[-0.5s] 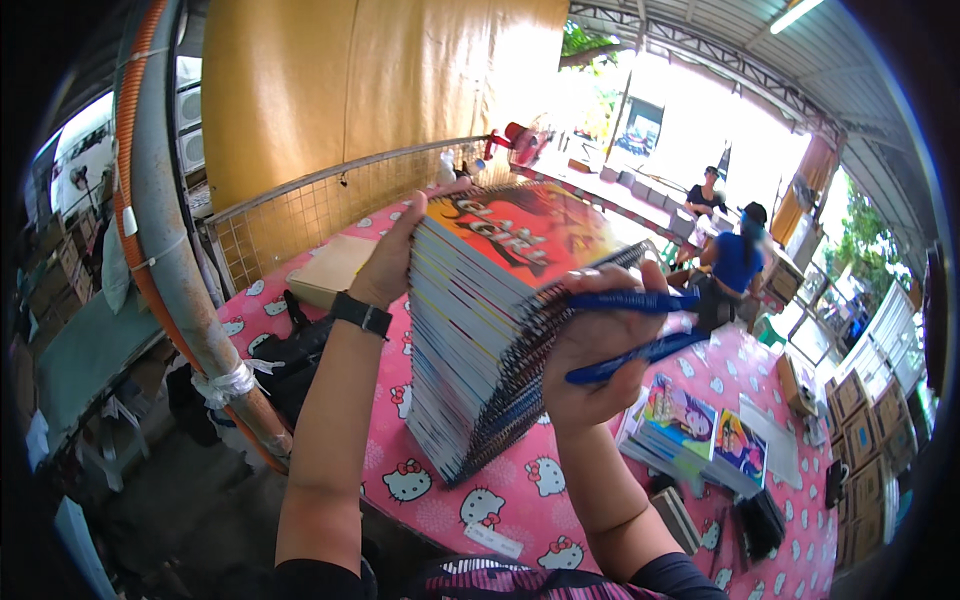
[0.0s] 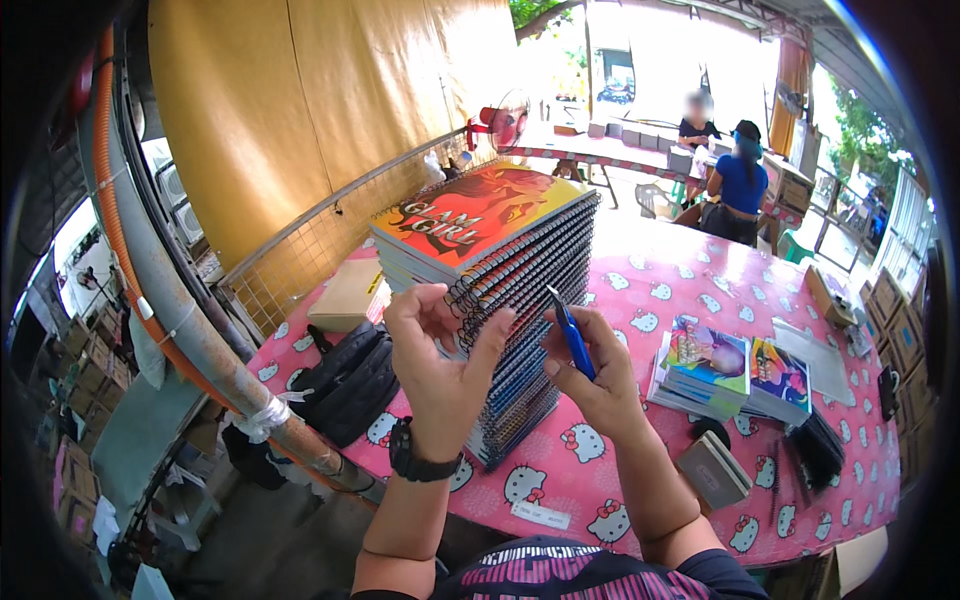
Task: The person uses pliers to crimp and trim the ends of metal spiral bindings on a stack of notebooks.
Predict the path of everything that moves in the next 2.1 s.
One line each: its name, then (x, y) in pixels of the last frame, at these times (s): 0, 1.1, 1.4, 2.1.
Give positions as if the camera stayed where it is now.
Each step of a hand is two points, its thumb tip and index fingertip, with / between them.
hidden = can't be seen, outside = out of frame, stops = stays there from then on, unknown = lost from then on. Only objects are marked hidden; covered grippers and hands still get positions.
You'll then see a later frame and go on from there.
blue-handled pliers: (571, 334) (519, 317) (528, 323) (515, 338)
left hand: (510, 319)/(452, 290) (468, 303)/(447, 280) (466, 309)/(445, 286) (456, 311)/(439, 296)
right hand: (546, 363)/(557, 317) (533, 349)/(552, 312) (540, 342)/(564, 306) (530, 374)/(547, 338)

